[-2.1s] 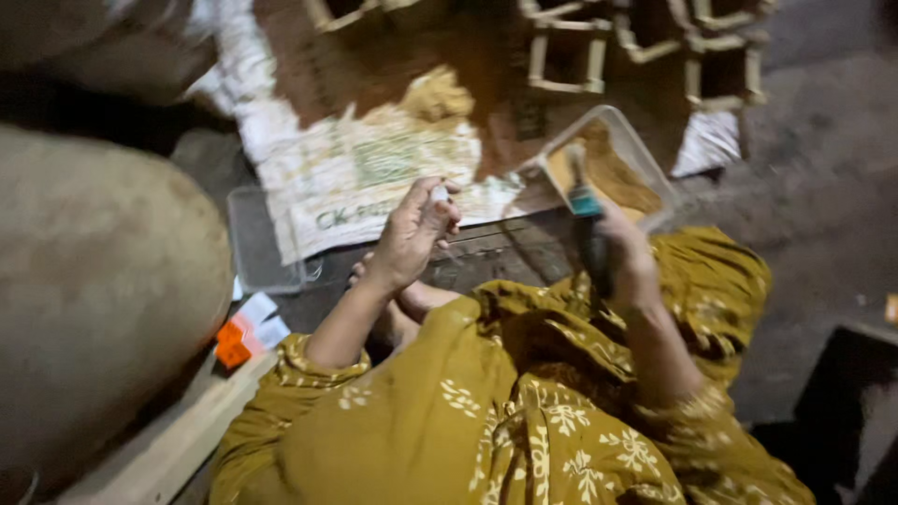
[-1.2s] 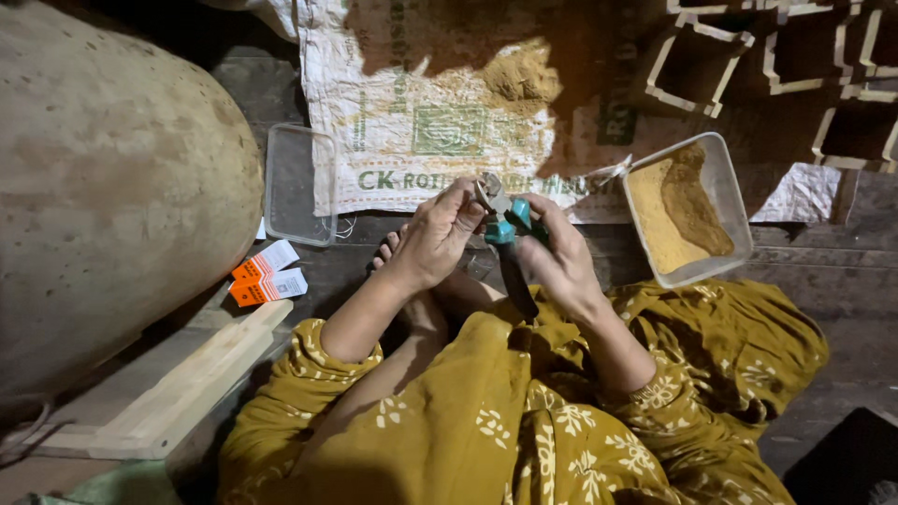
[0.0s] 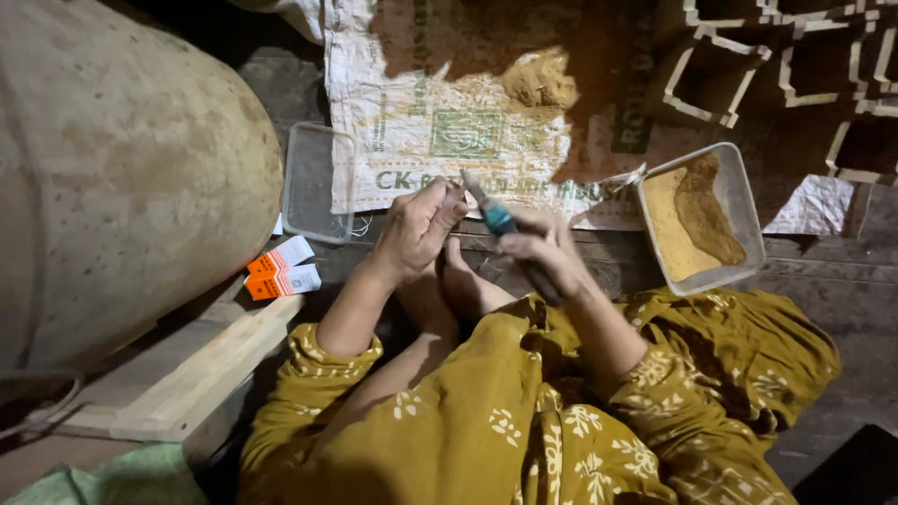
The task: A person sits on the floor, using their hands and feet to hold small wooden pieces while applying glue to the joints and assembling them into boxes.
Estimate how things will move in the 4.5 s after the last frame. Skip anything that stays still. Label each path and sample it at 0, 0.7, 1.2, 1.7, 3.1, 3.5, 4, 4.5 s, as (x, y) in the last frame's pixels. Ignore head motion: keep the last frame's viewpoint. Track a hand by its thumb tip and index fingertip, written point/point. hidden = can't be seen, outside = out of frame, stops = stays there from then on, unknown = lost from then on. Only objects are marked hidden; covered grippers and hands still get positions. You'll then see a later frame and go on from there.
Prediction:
teal-handled cutting pliers: (497, 217) (501, 234) (511, 238) (511, 238) (511, 238) (511, 238) (511, 238) (504, 231)
small white glue bottle: (452, 199) (452, 177) (514, 182) (744, 190) (717, 147) (721, 129) stops
clear plastic tub of sawdust: (699, 219) (699, 219) (699, 219) (699, 219) (385, 60) (393, 51) stops
small grooved wooden box: (713, 79) (713, 79) (713, 79) (713, 79) (713, 79) (713, 79) (641, 83) (468, 116)
left hand: (459, 207)/(451, 210) (465, 187)/(472, 160) (512, 181)/(517, 161) (598, 211)/(612, 191) (344, 95)/(335, 84) (349, 95)/(289, 87) (467, 107)/(461, 61) (483, 163)/(469, 150)
right hand: (502, 239)/(488, 219) (526, 251)/(516, 221) (524, 205)/(527, 167) (711, 198)/(729, 185) (701, 167)/(722, 152) (596, 140)/(636, 117) (610, 111)/(613, 131) (497, 251)/(506, 197)

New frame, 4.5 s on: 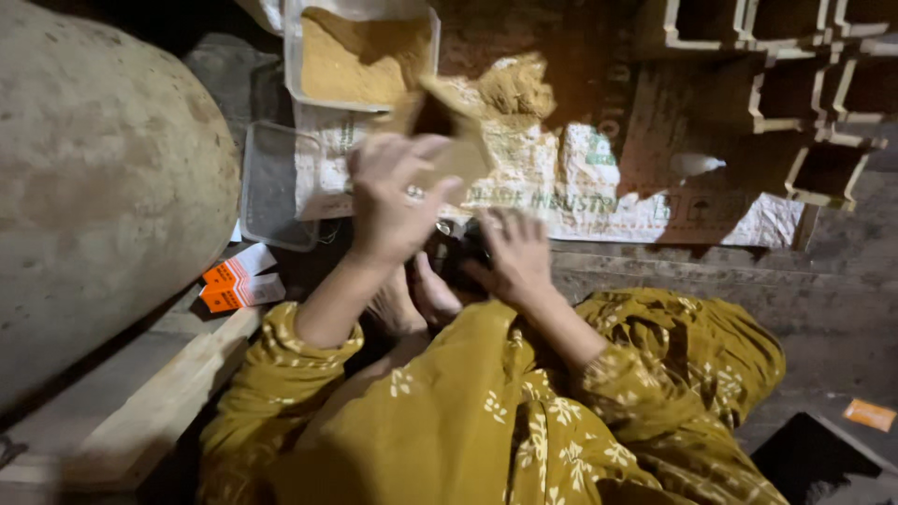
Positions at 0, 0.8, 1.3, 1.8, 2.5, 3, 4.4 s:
teal-handled cutting pliers: (474, 241) (673, 218) stops
small grooved wooden box: (438, 136) (465, 155) (489, 151) stops
left hand: (453, 182)/(439, 170) (452, 178)/(429, 170) (473, 175)/(448, 150) (478, 174)/(445, 147) (481, 172)/(446, 147) (481, 175)/(445, 148) (480, 170)/(450, 142)
right hand: (468, 263)/(477, 211) (561, 135)/(569, 106) (546, 108)/(549, 102) (529, 137)/(540, 114) (528, 131)/(536, 124) (517, 124)/(530, 122) (494, 139)/(505, 110)

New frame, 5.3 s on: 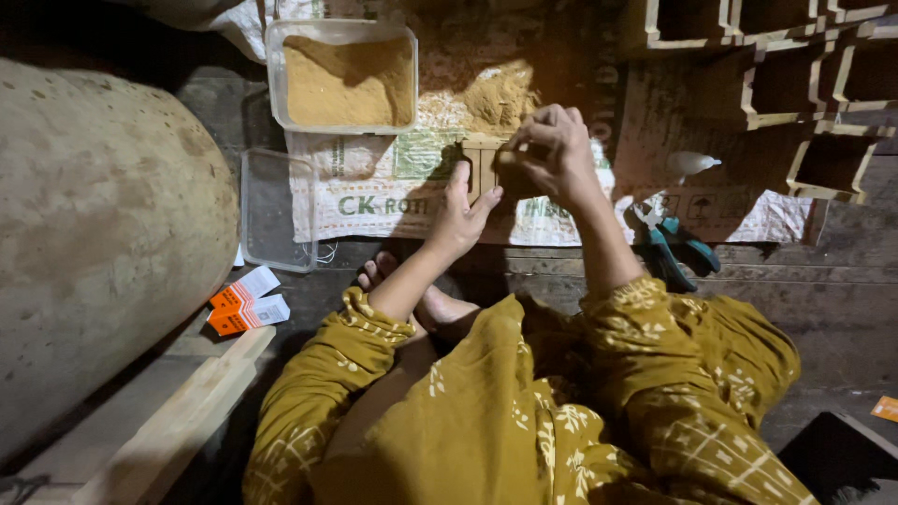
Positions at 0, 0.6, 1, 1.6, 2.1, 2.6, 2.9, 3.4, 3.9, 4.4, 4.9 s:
left hand: (493, 190)/(475, 167) (492, 189)/(471, 168) (500, 195)/(462, 165) (490, 201)/(465, 164) (480, 207)/(461, 161) (498, 199)/(461, 163) stops
right hand: (510, 159)/(515, 149) (507, 160)/(510, 141) (523, 102)/(520, 91) (504, 129)/(506, 134) (481, 131)/(484, 121) (516, 93)/(536, 90) (553, 99)/(543, 99) (551, 134)/(552, 124) (550, 113)/(549, 103) (517, 144)/(523, 144) (509, 129)/(516, 123)

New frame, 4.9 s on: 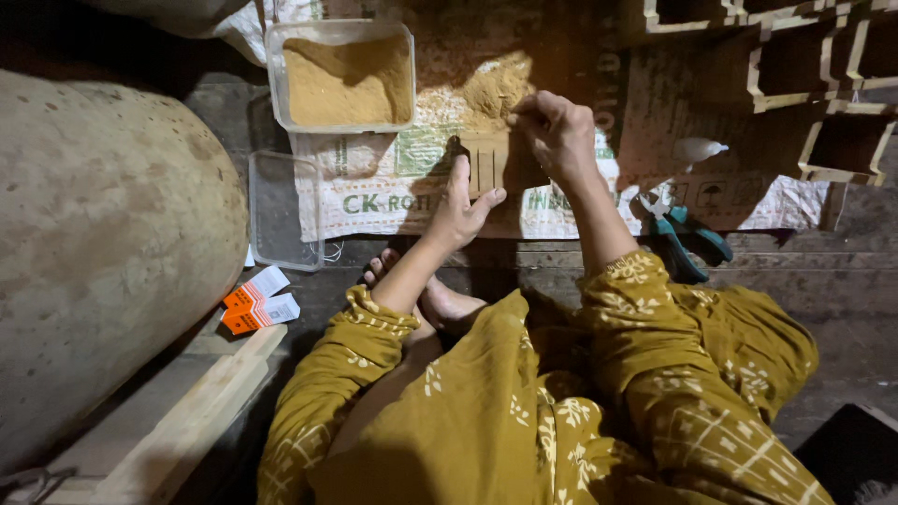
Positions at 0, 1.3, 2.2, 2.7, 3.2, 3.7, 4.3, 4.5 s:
left hand: (500, 192)/(461, 157) (494, 195)/(464, 157) (502, 194)/(464, 160) (496, 195)/(465, 158) (483, 204)/(465, 160) (490, 196)/(465, 157) stops
right hand: (508, 120)/(516, 114) (493, 145)/(498, 116) (531, 89)/(529, 78) (514, 118)/(515, 126) (480, 140)/(485, 122) (502, 120)/(508, 112) (547, 126)/(549, 119) (529, 141)/(537, 122)

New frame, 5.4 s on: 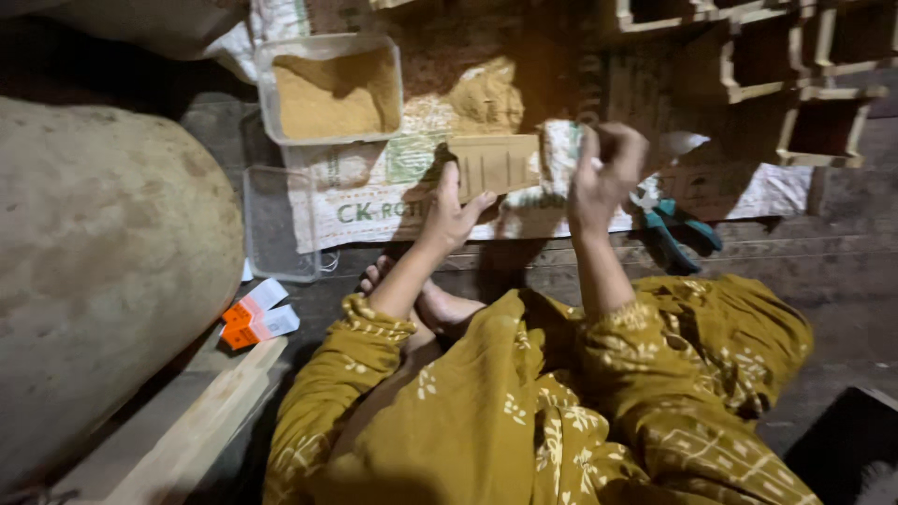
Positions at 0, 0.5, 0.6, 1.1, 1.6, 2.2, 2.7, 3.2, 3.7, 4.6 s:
small white glue bottle: (678, 143) (676, 140) (658, 137) (496, 193) (477, 195) (475, 195) (473, 194) (474, 192) (485, 189) (509, 183)
left hand: (491, 195)/(466, 163) (511, 213)/(482, 174) (500, 216)/(467, 180) (503, 212)/(476, 184) (495, 219)/(469, 184) (475, 219)/(474, 206) (481, 214)/(478, 200) (482, 213)/(478, 199) (489, 219)/(465, 174) (507, 217)/(479, 189)
right hand: (588, 128)/(602, 124) (661, 163)/(681, 148) (652, 160)/(657, 142) (502, 204)/(508, 187) (480, 201)/(484, 189) (481, 204)/(480, 193) (480, 205)/(478, 194) (481, 205)/(482, 195) (496, 202)/(492, 191) (518, 195)/(517, 184)

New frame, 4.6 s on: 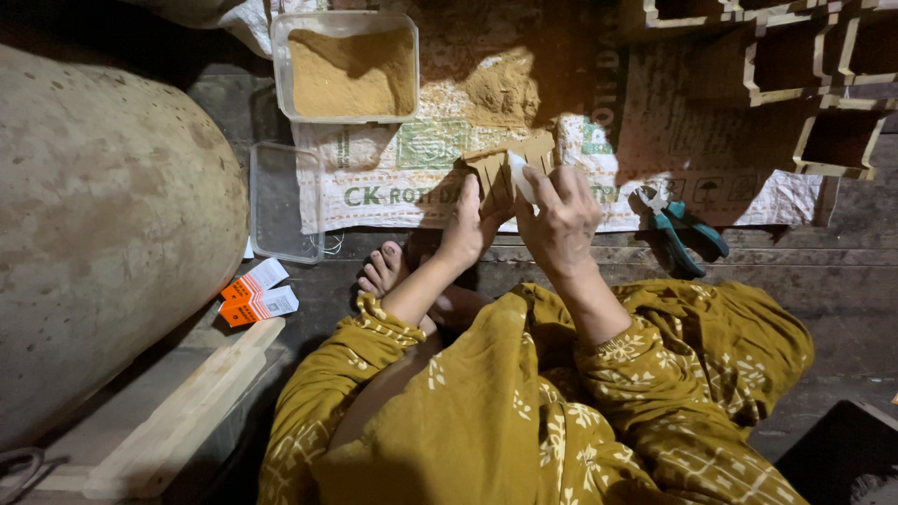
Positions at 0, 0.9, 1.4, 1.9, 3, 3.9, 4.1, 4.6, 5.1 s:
small white glue bottle: (522, 177) (545, 171) (558, 170) (540, 176) (630, 147) (673, 136) stops
small grooved wooden box: (509, 168) (506, 173) (506, 173) (507, 173) (495, 158) (478, 158) (474, 161) (474, 148) (467, 141)
left hand: (516, 212)/(490, 183) (497, 213)/(470, 176) (508, 211)/(486, 182) (499, 211)/(476, 181) (508, 191)/(475, 158) (479, 190)/(451, 161) (471, 196)/(444, 170) (469, 185)/(430, 155) (454, 179)/(429, 146)
right hand: (530, 190)/(530, 179) (551, 179)/(548, 172) (562, 176)/(560, 166) (544, 186)/(544, 180) (617, 159)/(642, 139) (653, 167)/(713, 139) (612, 157)/(628, 140) (513, 85)/(525, 90) (513, 149)/(517, 141)

